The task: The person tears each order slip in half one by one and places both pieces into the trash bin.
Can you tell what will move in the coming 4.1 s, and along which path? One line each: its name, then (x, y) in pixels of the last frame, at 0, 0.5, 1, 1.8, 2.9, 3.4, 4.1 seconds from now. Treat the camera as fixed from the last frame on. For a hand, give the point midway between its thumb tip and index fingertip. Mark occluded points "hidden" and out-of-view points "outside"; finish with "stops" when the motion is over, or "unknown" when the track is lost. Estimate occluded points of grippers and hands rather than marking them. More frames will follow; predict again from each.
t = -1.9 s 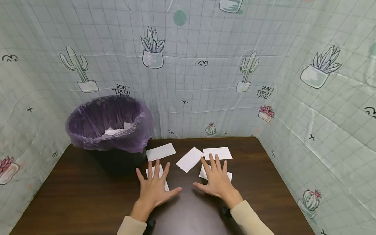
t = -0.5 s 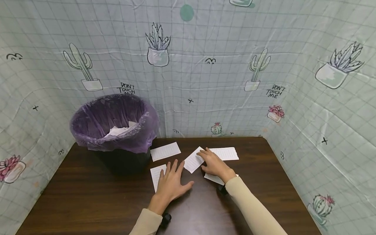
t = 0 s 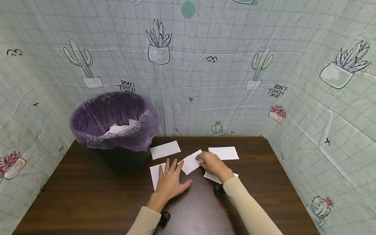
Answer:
white paper order slip: (192, 163) (186, 164) (187, 164) (189, 176) (190, 186) (189, 182) (188, 179)
left hand: (189, 169) (186, 170) (183, 166) (184, 163) (188, 175) (189, 174) (188, 172)
right hand: (200, 160) (196, 162) (195, 165) (194, 167) (192, 176) (192, 173) (191, 172)

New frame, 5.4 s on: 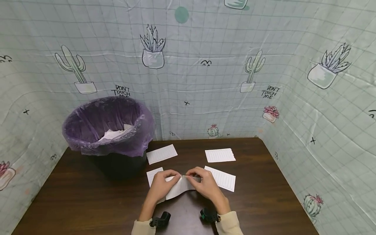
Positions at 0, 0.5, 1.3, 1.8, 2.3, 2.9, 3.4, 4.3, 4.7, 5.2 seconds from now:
white paper order slip: (182, 185) (182, 183) (172, 177) (168, 178) (171, 180) (170, 178) (167, 177) (155, 167) (141, 150) (123, 141)
torn half of order slip: hidden hidden (192, 180) (196, 177) (195, 175) (193, 176) (192, 173) (176, 156) (165, 144) (155, 133)
left hand: (183, 174) (178, 175) (171, 174) (165, 170) (167, 171) (167, 172) (165, 171) (154, 158) (140, 146) (121, 139)
right hand: (188, 176) (193, 173) (197, 171) (201, 169) (201, 170) (199, 170) (197, 169) (181, 151) (170, 139) (160, 128)

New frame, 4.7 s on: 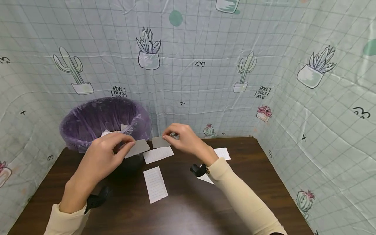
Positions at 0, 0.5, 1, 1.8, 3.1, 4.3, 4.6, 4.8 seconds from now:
white paper order slip: (137, 148) (119, 138) (102, 128) (94, 118) (93, 129) hidden hidden hidden
torn half of order slip: (161, 142) (151, 131) (139, 117) (124, 107) hidden hidden hidden hidden
left hand: (136, 144) (118, 137) (99, 126) (94, 115) (92, 124) (119, 149) (125, 158) (135, 165)
right hand: (165, 137) (155, 126) (142, 112) (127, 102) (126, 112) (159, 147) (161, 159) (162, 166)

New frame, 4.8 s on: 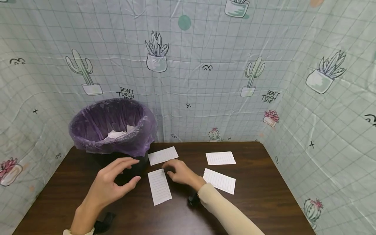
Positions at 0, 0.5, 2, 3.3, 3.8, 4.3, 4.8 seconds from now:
white paper order slip: (160, 187) (160, 187) (174, 185) (176, 189) (176, 188) stops
left hand: (141, 168) (154, 180) (173, 190) (174, 192) (173, 191) (172, 188) (174, 182)
right hand: (167, 169) (167, 176) (180, 188) (181, 187) (182, 192) (180, 189) (178, 184)

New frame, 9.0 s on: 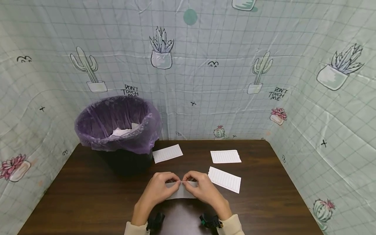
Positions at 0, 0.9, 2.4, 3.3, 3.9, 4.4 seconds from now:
white paper order slip: (182, 191) (179, 191) (180, 186) (170, 184) (162, 178) (152, 176)
torn half of order slip: hidden hidden hidden (190, 174) (193, 173) (182, 170)
left hand: (181, 181) (181, 181) (175, 178) (168, 175) (159, 172) (151, 171)
right hand: (185, 181) (183, 183) (192, 175) (198, 172) (201, 168) (188, 163)

